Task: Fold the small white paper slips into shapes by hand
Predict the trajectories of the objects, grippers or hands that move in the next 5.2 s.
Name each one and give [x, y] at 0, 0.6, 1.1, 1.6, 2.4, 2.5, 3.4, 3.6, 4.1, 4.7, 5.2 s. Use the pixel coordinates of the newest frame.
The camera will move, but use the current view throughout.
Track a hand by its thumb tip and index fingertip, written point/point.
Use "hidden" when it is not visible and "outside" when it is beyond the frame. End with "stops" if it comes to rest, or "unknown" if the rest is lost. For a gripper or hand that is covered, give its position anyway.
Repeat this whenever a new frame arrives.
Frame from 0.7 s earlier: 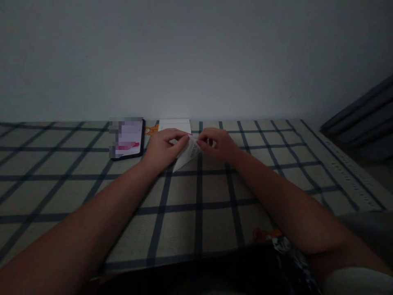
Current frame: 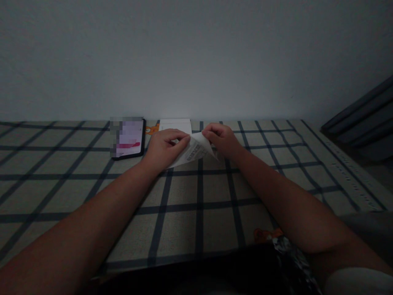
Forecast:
white printed paper slip: [193, 150] [194, 164] [192, 168] [194, 162] [193, 160] [193, 160] [194, 159] [194, 158] [190, 153] [188, 156] [187, 157]
left hand: [189, 138]/[190, 141] [193, 148]/[191, 153] [194, 152]/[193, 158] [190, 146]/[191, 149] [195, 148]/[189, 151] [194, 148]/[189, 149] [197, 148]/[191, 157] [196, 148]/[191, 156] [192, 142]/[186, 149] [195, 149]/[195, 148] [196, 150]/[194, 150]
right hand: [201, 132]/[206, 139] [199, 141]/[200, 144] [197, 149]/[194, 148] [201, 144]/[200, 141] [195, 138]/[194, 136] [194, 144]/[193, 136] [199, 139]/[196, 135] [199, 138]/[197, 135] [197, 138]/[195, 131] [197, 144]/[192, 130] [198, 143]/[192, 145]

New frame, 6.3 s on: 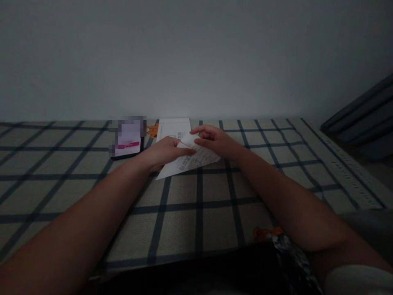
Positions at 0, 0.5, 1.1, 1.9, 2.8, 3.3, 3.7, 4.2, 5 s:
white printed paper slip: [187, 160] [186, 158] [181, 153] [184, 167] [178, 171] [178, 171] [178, 170] [175, 145] [174, 122]
narrow white paper strip: hidden hidden hidden hidden [195, 144] [192, 141] [189, 142] [195, 128] [199, 125]
left hand: [198, 153]/[194, 155] [196, 150]/[195, 151] [191, 141]/[190, 143] [198, 150]/[191, 158] [196, 157]/[192, 160] [195, 157]/[193, 159] [196, 157]/[195, 157] [179, 122]/[187, 132] [193, 141]/[190, 143]
right hand: [194, 142]/[191, 136] [199, 142]/[194, 135] [194, 145]/[191, 123] [193, 146]/[190, 128] [194, 142]/[202, 145] [194, 152]/[199, 153] [193, 152]/[203, 153] [197, 139]/[201, 140] [195, 137]/[193, 137]

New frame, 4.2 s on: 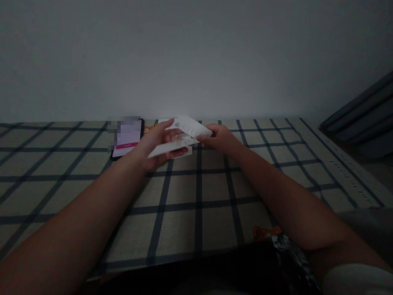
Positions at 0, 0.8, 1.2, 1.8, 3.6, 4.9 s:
white printed paper slip: [174, 145] [173, 122] stops
left hand: [178, 122]/[186, 132] [192, 141]/[189, 143] stops
right hand: [196, 139]/[200, 140] [193, 137]/[192, 137] [192, 142]/[192, 139] stops

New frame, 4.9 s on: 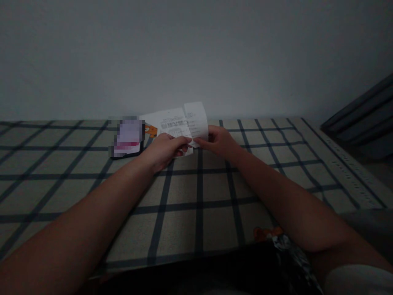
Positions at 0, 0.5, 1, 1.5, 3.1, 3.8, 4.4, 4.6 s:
white printed paper slip: [172, 123] [171, 121] [170, 122] [169, 122] [159, 118] [161, 121] [182, 117] [190, 123]
narrow white paper strip: [197, 120] [197, 121] [197, 123] [197, 117] [199, 117] [199, 146] [214, 131] [213, 129]
left hand: [192, 142]/[190, 139] [193, 143]/[190, 144] [193, 141]/[190, 142] [193, 141]/[190, 141] [190, 136]/[186, 139] [188, 138]/[185, 143] [185, 136]/[180, 150] [188, 141]/[181, 154]
right hand: [193, 141]/[194, 139] [194, 142]/[195, 142] [193, 141]/[196, 143] [193, 141]/[194, 137] [198, 137]/[200, 139] [197, 149]/[194, 144] [218, 136]/[220, 133] [219, 135]/[220, 132]

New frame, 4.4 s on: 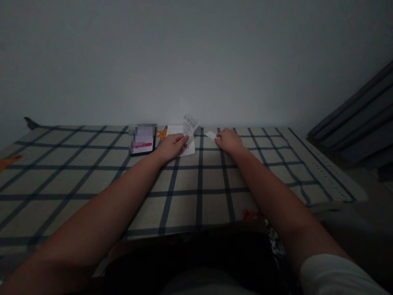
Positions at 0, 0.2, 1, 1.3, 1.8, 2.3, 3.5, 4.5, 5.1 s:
white printed paper slip: [187, 123] [193, 128] [192, 139] [191, 139] [190, 138] [194, 144] [192, 160] [189, 160] [190, 156]
left hand: [189, 138]/[185, 148] [192, 141]/[186, 151] [190, 136]/[187, 143] [189, 135]/[187, 141] [191, 135]/[189, 137] [195, 138]/[193, 139] [195, 149]/[193, 152] [193, 149]/[190, 152] [194, 144]/[193, 148]
right hand: [215, 139]/[217, 138] [216, 139]/[217, 136] [197, 138]/[201, 139] [198, 140]/[198, 140] [201, 137]/[199, 135] [200, 140]/[199, 141] [198, 147]/[196, 147] [204, 140]/[201, 141] [196, 142]/[201, 144]

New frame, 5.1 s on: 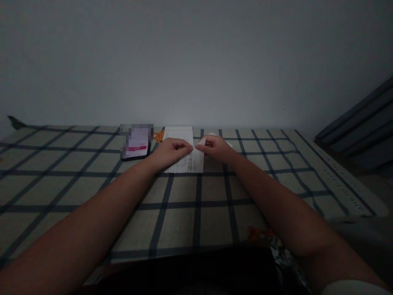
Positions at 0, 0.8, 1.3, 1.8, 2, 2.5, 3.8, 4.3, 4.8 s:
white printed paper slip: [189, 163] [199, 153] [201, 151] [208, 142] [208, 140] [197, 142] [193, 135] [188, 137] [188, 138]
left hand: [193, 150]/[192, 153] [190, 151]/[188, 156] [189, 149]/[187, 154] [186, 146]/[188, 148] [181, 141]/[187, 138] [191, 141]/[190, 144] [188, 137]/[185, 128] [187, 137]/[187, 135] [186, 138]/[187, 133]
right hand: [195, 147]/[201, 150] [201, 140]/[204, 143] [198, 144]/[202, 147] [206, 133]/[208, 134] [207, 131]/[209, 133] [198, 140]/[199, 143] [198, 143]/[204, 149] [201, 145]/[202, 148] [202, 142]/[202, 144]

